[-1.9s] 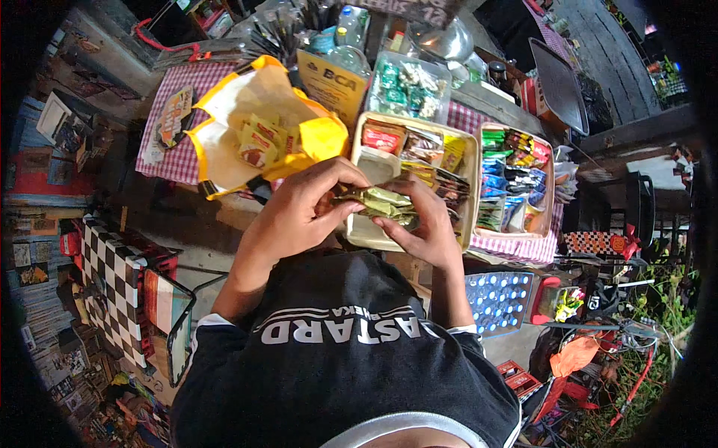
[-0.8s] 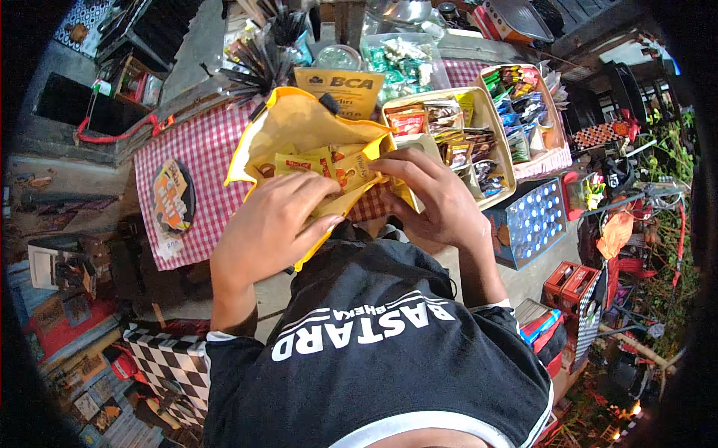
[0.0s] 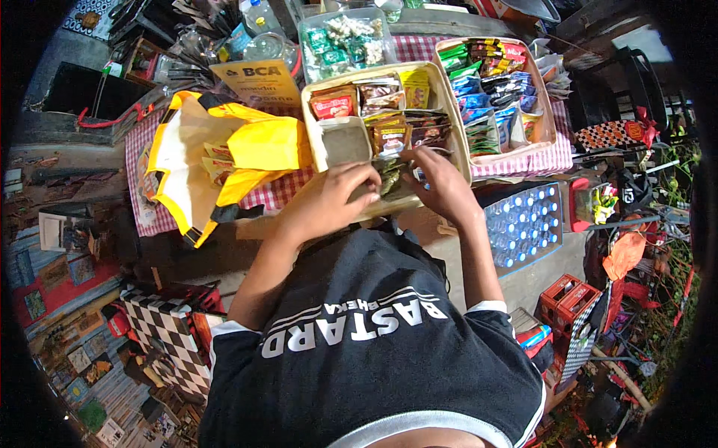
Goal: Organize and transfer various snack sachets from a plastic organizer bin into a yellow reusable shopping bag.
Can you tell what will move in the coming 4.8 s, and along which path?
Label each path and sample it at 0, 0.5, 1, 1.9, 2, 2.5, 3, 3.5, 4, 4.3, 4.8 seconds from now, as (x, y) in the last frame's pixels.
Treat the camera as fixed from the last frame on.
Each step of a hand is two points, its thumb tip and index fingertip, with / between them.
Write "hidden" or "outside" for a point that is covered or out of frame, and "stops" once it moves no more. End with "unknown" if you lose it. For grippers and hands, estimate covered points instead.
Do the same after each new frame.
yellow reusable shopping bag: (224, 162) (224, 162) (224, 162) (224, 162) (224, 162) (221, 148) (236, 153) (232, 158) (224, 159) stops
bunch of olive-gold sachets: (390, 179) (387, 176) (384, 167) (402, 191) (382, 190) (228, 211) (205, 194) (198, 200) hidden hidden hidden
left hand: (375, 200)/(374, 186) (374, 188)/(373, 174) (369, 188)/(370, 180) (379, 196)/(374, 187) (359, 199)/(351, 187) (227, 221)/(208, 201) (203, 187)/(197, 174) (195, 190)/(190, 179) (210, 205)/(206, 194) (334, 203)/(330, 192) (383, 190)/(377, 167)
right hand: (410, 178)/(406, 154) (400, 190)/(391, 169) (394, 194)/(389, 174) (391, 209)/(390, 175) (375, 211)/(374, 181) (241, 230)/(232, 193) (231, 195)/(221, 165) (247, 184)/(229, 157) (376, 158)/(373, 135) (415, 160)/(413, 140) (397, 178)/(385, 164)

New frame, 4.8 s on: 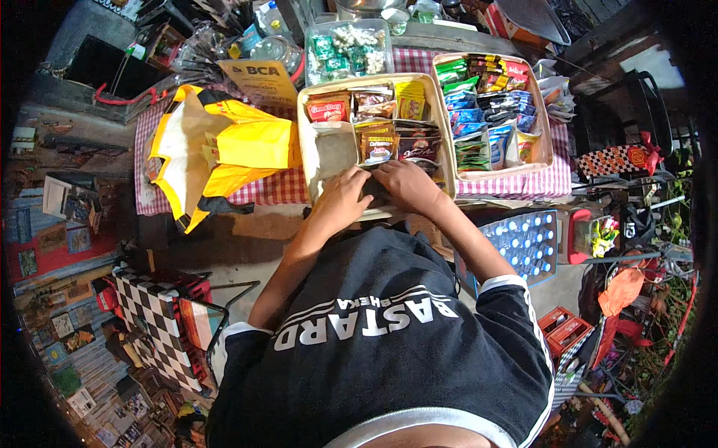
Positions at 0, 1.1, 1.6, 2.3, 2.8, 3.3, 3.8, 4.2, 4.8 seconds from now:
bunch of olive-gold sachets: (374, 183) (372, 183) (376, 176) (362, 166) (249, 152) (217, 156) (218, 173) stops
left hand: (368, 197)/(366, 174) (359, 192)/(363, 182) (367, 193)/(369, 172) (341, 190)/(349, 142) (240, 168)/(218, 143) (205, 167)/(197, 141) (186, 157)/(182, 136) (183, 156)/(181, 140) (276, 192)/(278, 171)
right hand: (384, 187)/(374, 172) (378, 181)/(380, 178) (387, 179)/(390, 178) (367, 180)/(348, 150) (250, 129)/(247, 130) (211, 157)/(207, 137) (207, 150)/(197, 131) (259, 144)/(249, 120) (370, 167)/(383, 117)

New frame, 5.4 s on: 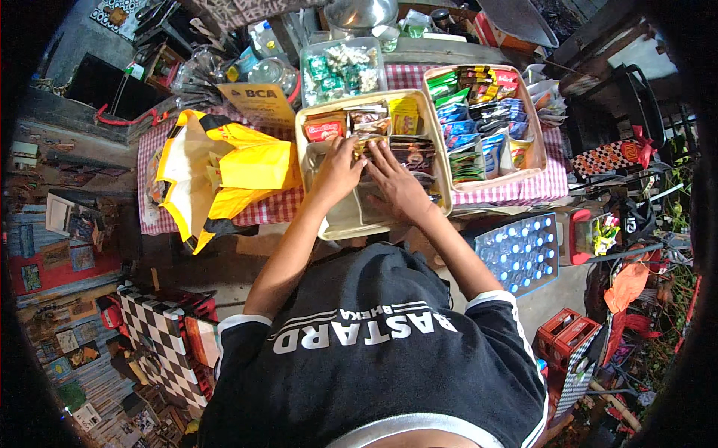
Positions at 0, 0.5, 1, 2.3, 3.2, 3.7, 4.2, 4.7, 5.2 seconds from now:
bunch of brown-gold coffee sachets: (367, 159) (374, 164) (380, 164) (198, 185) (235, 145) stops
left hand: (361, 158)/(354, 138) (360, 168)/(356, 157) (366, 168)/(362, 164) (193, 184)/(190, 178) (188, 159)/(185, 153) (287, 224)/(292, 211) (346, 188)/(346, 183) (359, 172)/(355, 157) (363, 182)/(358, 163)
right hand: (377, 191)/(366, 156) (393, 179)/(393, 144) (392, 175)/(391, 156) (226, 180)/(211, 156) (244, 172)/(232, 139) (370, 170)/(375, 135) (384, 170)/(380, 152) (392, 174)/(381, 152) (392, 180)/(379, 158)

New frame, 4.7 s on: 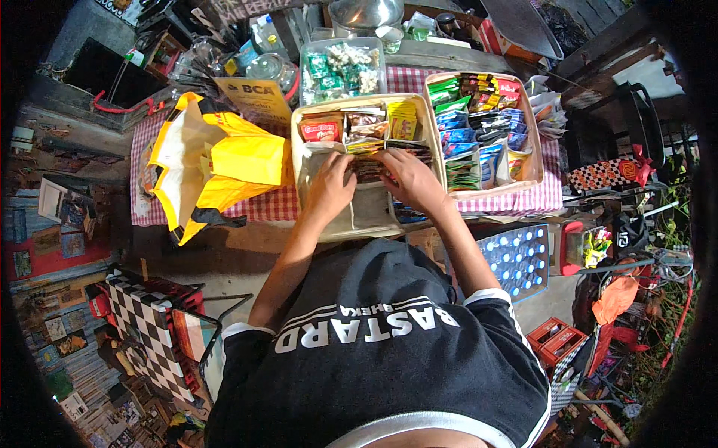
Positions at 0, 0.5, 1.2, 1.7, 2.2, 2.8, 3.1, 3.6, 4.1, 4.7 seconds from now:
bunch of brown-gold coffee sachets: (367, 169) (369, 172) (365, 171) (342, 172) (197, 180) (200, 170) stops
left hand: (354, 174)/(350, 157) (357, 184)/(354, 164) (355, 181)/(349, 163) (347, 194)/(325, 173) (200, 200)/(187, 178) (188, 182)/(190, 157) (183, 193)/(184, 172) (275, 226)/(277, 209) (336, 188)/(336, 181) (350, 183)/(350, 171)
right hand: (387, 177)/(377, 154) (387, 184)/(375, 160) (376, 177)/(376, 169) (365, 168)/(371, 162) (230, 181)/(217, 154) (225, 180)/(211, 149) (268, 181)/(259, 149) (372, 174)/(378, 145) (379, 168)/(370, 150) (378, 182)/(369, 168)

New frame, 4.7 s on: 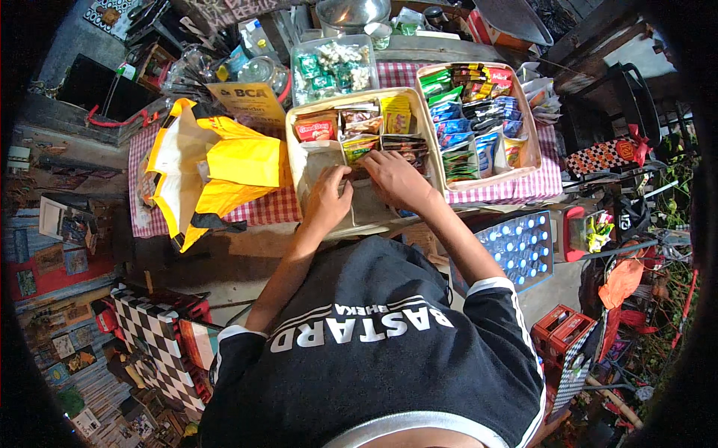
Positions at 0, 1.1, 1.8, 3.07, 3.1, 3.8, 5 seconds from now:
bunch of brown and yellow sachets: (361, 168) (365, 159) (245, 174) (200, 176) stops
left hand: (348, 181)/(347, 169) (337, 173)/(329, 154) (234, 202)/(218, 171) (172, 189)/(169, 173) (174, 192)/(171, 175) (275, 201)/(280, 182) (346, 164)/(344, 153)
right hand: (376, 178)/(366, 165) (383, 158)/(375, 148) (276, 160)/(270, 138) (234, 153)/(224, 139) (247, 151)/(238, 136) (373, 154)/(373, 135) (370, 164)/(368, 156)

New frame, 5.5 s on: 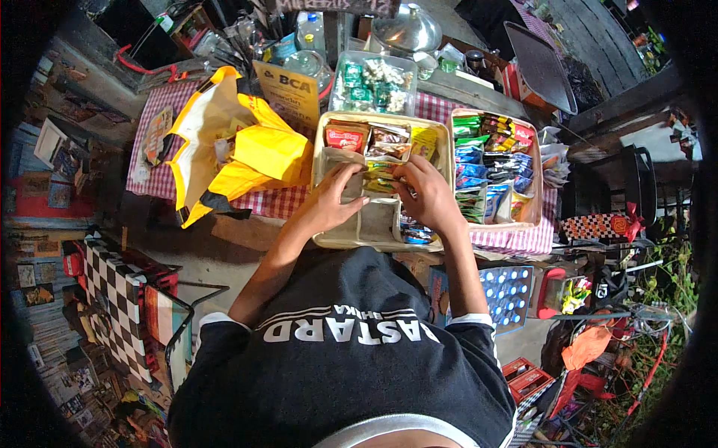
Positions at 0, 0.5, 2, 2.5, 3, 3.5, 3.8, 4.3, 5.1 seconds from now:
bunch of yellow-green sachets: (380, 176) (342, 182) (233, 166) (233, 166) (233, 166) (233, 166) (233, 166) (233, 166) hidden
yellow sachet with green logo: hidden hidden hidden (381, 169) (375, 174) (350, 175) (296, 162) (213, 143) hidden
left hand: (365, 199)/(359, 164) (323, 201)/(325, 167) (203, 156)/(206, 138) (309, 199)/(312, 186) (348, 202)/(350, 192) (338, 188)/(335, 160) (270, 169)/(263, 147) (194, 151)/(188, 138) (223, 169)/(222, 154)
right hand: (399, 186)/(401, 176) (365, 181)/(374, 167) (366, 161)/(373, 139) (392, 178)/(396, 160) (384, 183)/(386, 174) (374, 183)/(379, 171) (322, 171)/(331, 153) (257, 162)/(243, 135) (342, 192)/(341, 169)

